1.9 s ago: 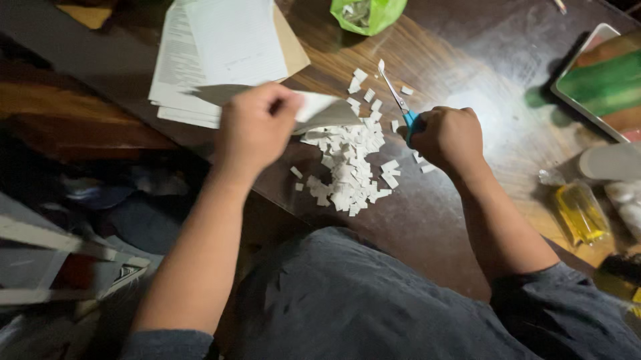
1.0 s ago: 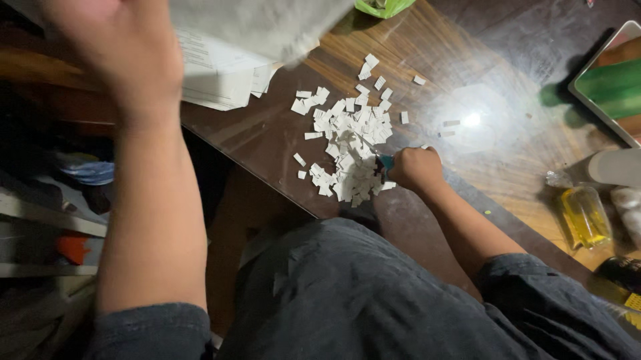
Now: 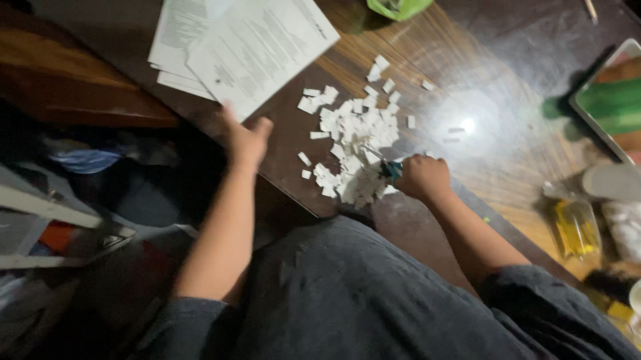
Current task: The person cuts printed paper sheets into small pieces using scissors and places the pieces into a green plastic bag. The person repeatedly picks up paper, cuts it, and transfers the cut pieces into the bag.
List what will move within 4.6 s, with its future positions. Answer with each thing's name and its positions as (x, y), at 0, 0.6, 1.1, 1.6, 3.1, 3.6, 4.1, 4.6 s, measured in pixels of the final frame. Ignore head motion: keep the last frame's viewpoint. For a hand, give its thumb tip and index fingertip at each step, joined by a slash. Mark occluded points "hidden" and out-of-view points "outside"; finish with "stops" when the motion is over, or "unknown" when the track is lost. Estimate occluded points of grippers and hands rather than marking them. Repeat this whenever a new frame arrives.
blue-handled scissors: (386, 164) (337, 171) (321, 179) (344, 177) (495, 155) (399, 139) (413, 73) (368, 107)
printed paper sheet: (262, 50) (303, 38) stops
pile of small cut paper pieces: (358, 143) (358, 143) (358, 143) (358, 143) (358, 143) (369, 134) (368, 141) (364, 156)
left hand: (270, 125)/(232, 105) (314, 158)/(311, 132) (312, 154)/(314, 156) (332, 162)/(329, 158) (322, 122)/(313, 91) (347, 150)/(340, 120) (344, 195)/(347, 144) (338, 166)/(327, 111)
right hand: (389, 184)/(411, 177) (355, 184)/(375, 172) (342, 186)/(359, 170) (357, 187)/(364, 174) (464, 169)/(474, 161) (379, 156)/(393, 131) (401, 88)/(422, 60) (369, 138)/(368, 121)

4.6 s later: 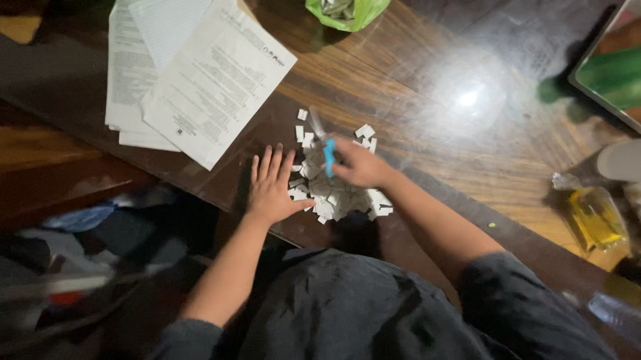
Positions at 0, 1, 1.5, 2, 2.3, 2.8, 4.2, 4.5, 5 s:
blue-handled scissors: (325, 145) (425, 115) (426, 127) (407, 117) (394, 136) (394, 136) (454, 148) (435, 177) (379, 208)
green plastic bag: (346, 10) (346, 10) outside (269, 35) (241, 74) (272, 126) stops
folded triangular paper piece: hidden hidden hidden (264, 64) (271, 92) (284, 142) (315, 126) (348, 132) (316, 138)
pile of small cut paper pieces: (339, 185) (357, 148) (355, 191) stops
left hand: (314, 199)/(290, 145) (332, 166)/(327, 134) outside (242, 56)/(235, 64) (218, 109)/(215, 112) (223, 131)/(200, 109) (308, 138)/(311, 133) (341, 142)/(346, 136) (308, 147)/(310, 142)
right hand: (340, 164)/(336, 145) (424, 142)/(432, 134) (429, 146)/(432, 136) (390, 145)/(401, 129) (259, 125)/(249, 103) (292, 146)/(282, 129) (446, 170)/(476, 131) (419, 199)/(436, 154) (374, 210)/(358, 205)

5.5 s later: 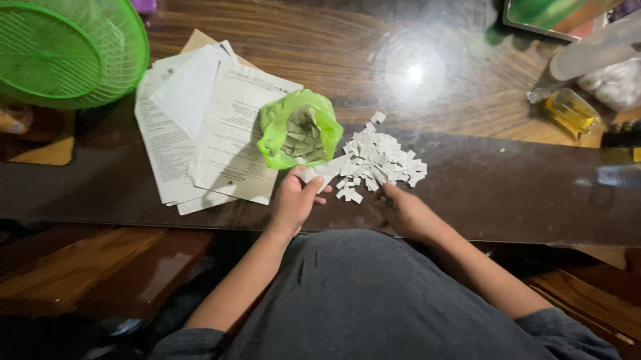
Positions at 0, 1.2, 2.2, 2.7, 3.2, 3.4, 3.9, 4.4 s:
blue-handled scissors: (383, 183) (388, 201) (375, 201) (377, 208) (377, 208) (373, 205) (375, 216) (370, 203)
folded triangular paper piece: (324, 171) (336, 189) (345, 191) (346, 194) (348, 195) (350, 196) (343, 191) (344, 194)
left hand: (319, 178)/(316, 172) (336, 195)/(334, 190) (342, 196)/(342, 201) (342, 195)/(326, 187) (344, 196)/(331, 192) (347, 196)/(335, 192) (334, 189)/(331, 189) (338, 195)/(338, 197)
right hand: (379, 206)/(375, 204) (393, 215)/(377, 203) (382, 217)/(365, 207) (387, 228)/(369, 216) (385, 227)/(366, 214) (382, 222)/(365, 211) (382, 235)/(365, 219) (377, 223)/(365, 207)

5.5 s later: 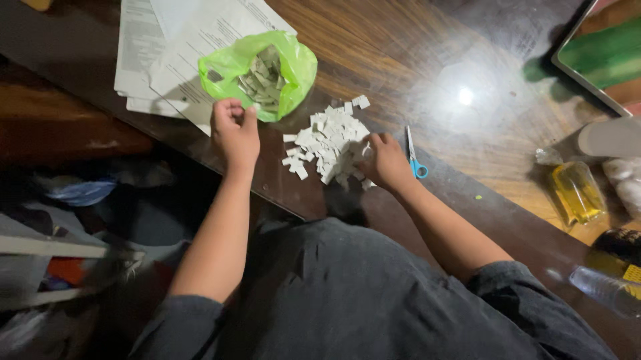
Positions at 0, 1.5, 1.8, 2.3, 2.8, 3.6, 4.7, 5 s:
left hand: (255, 110)/(240, 104) (297, 132)/(291, 116) (297, 144)/(296, 142) (260, 90)/(251, 63) (302, 156)/(303, 137) (317, 145)/(317, 139) (268, 126)/(265, 113) (290, 137)/(291, 126)
right hand: (357, 164)/(366, 142) (312, 133)/(319, 128) (307, 137)/(315, 137) (346, 155)/(354, 133) (356, 152)/(362, 153) (325, 149)/(328, 150) (338, 160)/(340, 144) (343, 156)/(355, 136)

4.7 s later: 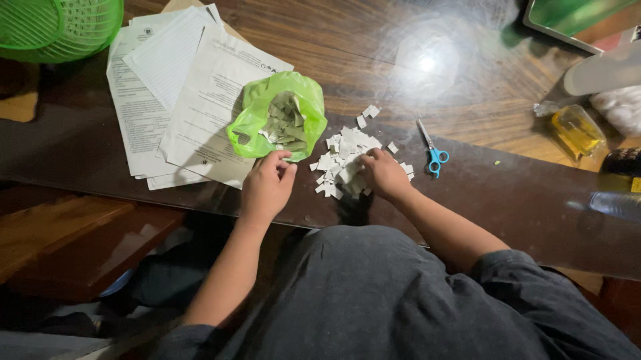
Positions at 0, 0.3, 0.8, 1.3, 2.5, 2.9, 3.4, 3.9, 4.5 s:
left hand: (294, 167)/(288, 155) (318, 171)/(315, 160) (313, 180)/(308, 169) (348, 163)/(344, 150) (285, 124)/(304, 125) (272, 110)/(266, 101) (326, 165)/(323, 153) (322, 154)/(319, 152) (313, 158)/(306, 142)
right hand: (361, 175)/(359, 160) (365, 170)/(371, 148) (366, 164)/(369, 159) (348, 144)/(354, 142) (370, 147)/(377, 146) (361, 185)/(356, 163) (373, 167)/(374, 165) (355, 164)/(356, 152) (364, 175)/(360, 168)

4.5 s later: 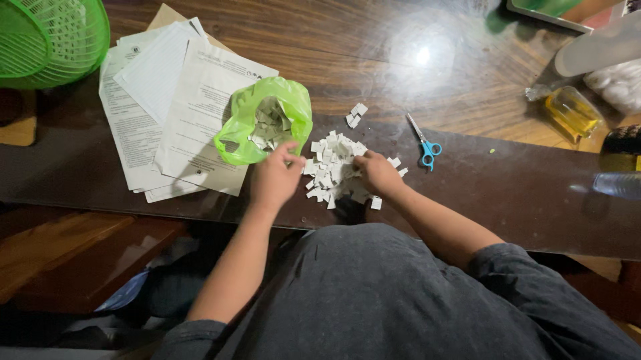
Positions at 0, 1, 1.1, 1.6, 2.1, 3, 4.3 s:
pile of small cut paper pieces: (339, 169) (339, 169) (339, 169) (339, 169) (339, 169) (339, 169) (340, 183)
left hand: (303, 160)/(295, 144) (342, 177)/(341, 173) (340, 179)/(339, 175) (268, 136)/(266, 130) (288, 172)/(284, 160) (315, 196)/(314, 178) (331, 185)/(337, 177)
right hand: (359, 174)/(355, 166) (341, 182)/(350, 177) (338, 185)/(348, 179) (355, 148)/(360, 133) (357, 137)/(344, 122) (363, 165)/(363, 162) (355, 194)/(355, 186)

